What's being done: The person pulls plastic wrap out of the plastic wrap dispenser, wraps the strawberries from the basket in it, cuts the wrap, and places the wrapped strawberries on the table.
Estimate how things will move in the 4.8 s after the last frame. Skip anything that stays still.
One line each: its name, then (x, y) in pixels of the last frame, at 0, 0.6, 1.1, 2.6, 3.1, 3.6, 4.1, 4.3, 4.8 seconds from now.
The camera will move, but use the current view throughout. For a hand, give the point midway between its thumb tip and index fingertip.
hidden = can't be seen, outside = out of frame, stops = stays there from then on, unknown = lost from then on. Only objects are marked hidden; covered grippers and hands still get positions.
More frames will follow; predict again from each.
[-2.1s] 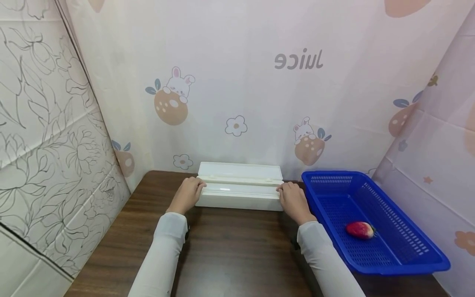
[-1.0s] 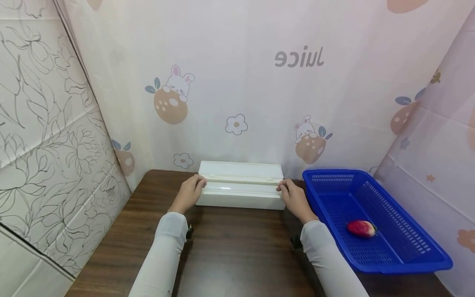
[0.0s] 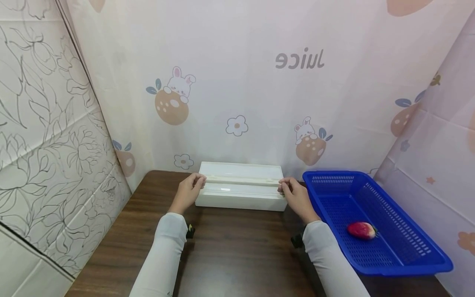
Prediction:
clear plastic wrap sheet: (242, 187) (242, 186) (242, 186) (242, 181) (243, 179) stops
left hand: (211, 179) (215, 182) (214, 181) (211, 173) (211, 170) (210, 169) (209, 167) stops
right hand: (289, 184) (284, 187) (285, 186) (291, 178) (293, 176) (294, 174) (296, 174) stops

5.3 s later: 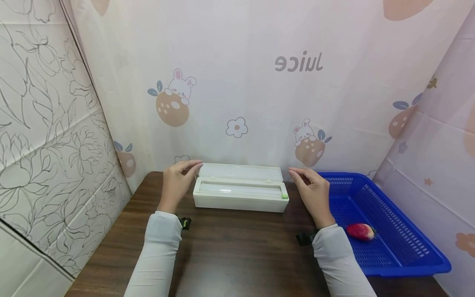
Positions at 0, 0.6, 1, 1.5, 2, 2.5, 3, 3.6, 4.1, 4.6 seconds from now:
left hand: (207, 164) (206, 162) (205, 160) (205, 159) (204, 158) (204, 158) (202, 157) stops
right hand: (299, 171) (300, 170) (302, 169) (304, 167) (305, 167) (308, 166) (309, 166) (311, 165) stops

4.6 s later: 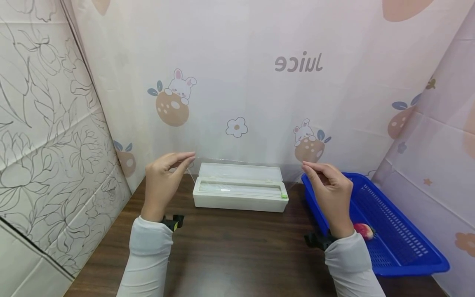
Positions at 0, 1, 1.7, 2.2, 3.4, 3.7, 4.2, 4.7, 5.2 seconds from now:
clear plastic wrap sheet: (246, 172) (245, 178) (246, 186) (245, 195) (246, 214) (245, 219) (242, 227) (240, 234) (240, 235)
left hand: (200, 157) (199, 168) (198, 175) (200, 186) (209, 211) (210, 218) (211, 237) (206, 259) (204, 259)
right hand: (314, 167) (314, 174) (314, 181) (314, 192) (309, 216) (305, 224) (295, 246) (293, 265) (293, 273)

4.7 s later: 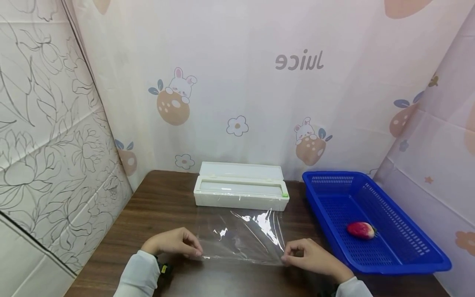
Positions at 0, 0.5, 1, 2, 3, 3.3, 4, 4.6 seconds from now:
left hand: (206, 257) (205, 257) (205, 266) (206, 255) (209, 270) (207, 274) (205, 269) (206, 264)
right hand: (293, 263) (292, 271) (292, 277) (294, 278) (291, 279) (293, 279) (293, 278) (293, 271)

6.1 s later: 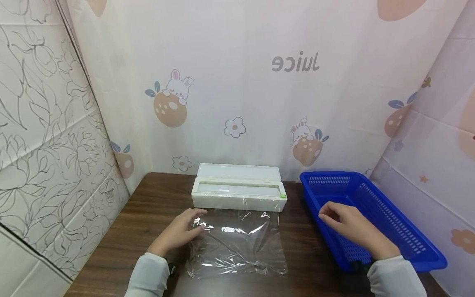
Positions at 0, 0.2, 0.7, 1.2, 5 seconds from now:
red strawberry: (358, 229) (358, 229) (358, 229) (358, 229) (350, 212)
left hand: (212, 221) (211, 221) (210, 220) (205, 220) (192, 221)
right hand: (328, 218) (333, 213) (340, 210) (348, 211) (356, 212)

